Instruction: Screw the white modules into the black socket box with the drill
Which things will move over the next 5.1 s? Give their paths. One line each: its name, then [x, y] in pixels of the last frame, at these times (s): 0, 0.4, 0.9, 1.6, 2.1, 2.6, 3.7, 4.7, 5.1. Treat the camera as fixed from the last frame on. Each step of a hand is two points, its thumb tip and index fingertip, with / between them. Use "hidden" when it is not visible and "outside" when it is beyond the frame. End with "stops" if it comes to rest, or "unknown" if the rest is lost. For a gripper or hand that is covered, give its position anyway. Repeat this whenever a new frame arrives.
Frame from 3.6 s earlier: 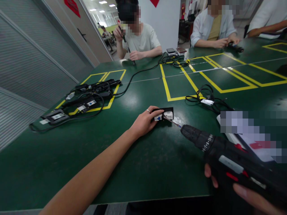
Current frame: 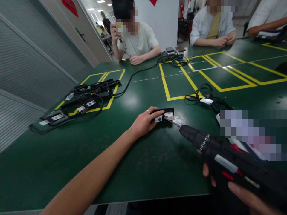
right hand: [204, 178]/[195, 162] [205, 179]/[195, 157] [204, 180]/[197, 158] [203, 177]/[196, 163] [202, 177]/[195, 166] [201, 177]/[194, 163] [204, 177]/[194, 164] [206, 179]/[200, 160] [205, 181]/[195, 164]

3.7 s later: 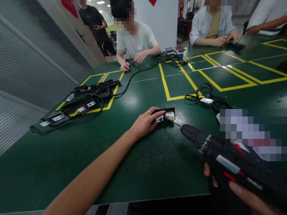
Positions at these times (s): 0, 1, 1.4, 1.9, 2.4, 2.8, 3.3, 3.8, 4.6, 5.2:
right hand: [205, 177]/[195, 164] [208, 179]/[201, 160] [206, 181]/[196, 164] [208, 182]/[199, 164] [206, 180]/[198, 160] [205, 179]/[198, 162] [205, 178]/[195, 159] [205, 177]/[195, 161] [206, 180]/[196, 162] [201, 178]/[194, 163]

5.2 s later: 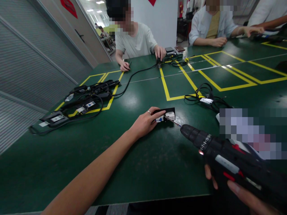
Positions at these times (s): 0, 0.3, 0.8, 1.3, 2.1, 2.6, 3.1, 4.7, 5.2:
black and red cordless drill: [232, 161] [232, 161] [233, 161] [228, 164] [227, 159] stops
right hand: [200, 178]/[193, 163] [202, 181]/[196, 167] [203, 180]/[195, 169] [203, 185]/[196, 160] [201, 177]/[193, 153] [201, 180]/[195, 162] [200, 178]/[194, 159] [201, 176]/[197, 153] [202, 179]/[194, 153]

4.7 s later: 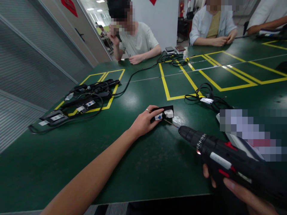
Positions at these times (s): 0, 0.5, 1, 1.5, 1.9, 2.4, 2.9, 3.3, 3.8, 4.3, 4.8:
right hand: [201, 176]/[198, 152] [202, 179]/[194, 153] [202, 177]/[192, 153] [192, 170]/[183, 151] [201, 176]/[191, 155] [200, 176]/[189, 164] [200, 176]/[191, 165] [200, 176]/[190, 162] [202, 175]/[192, 163] [200, 174]/[189, 157] [199, 175]/[189, 157]

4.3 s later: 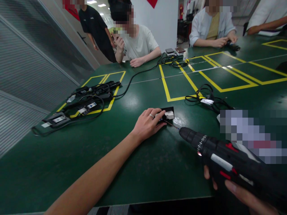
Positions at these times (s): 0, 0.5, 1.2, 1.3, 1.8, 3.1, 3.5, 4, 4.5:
right hand: [202, 176]/[190, 159] [200, 177]/[190, 159] [200, 177]/[190, 166] [201, 176]/[192, 166] [202, 177]/[191, 166] [202, 178]/[192, 170] [202, 179]/[193, 166] [201, 177]/[193, 165] [203, 179]/[193, 171]

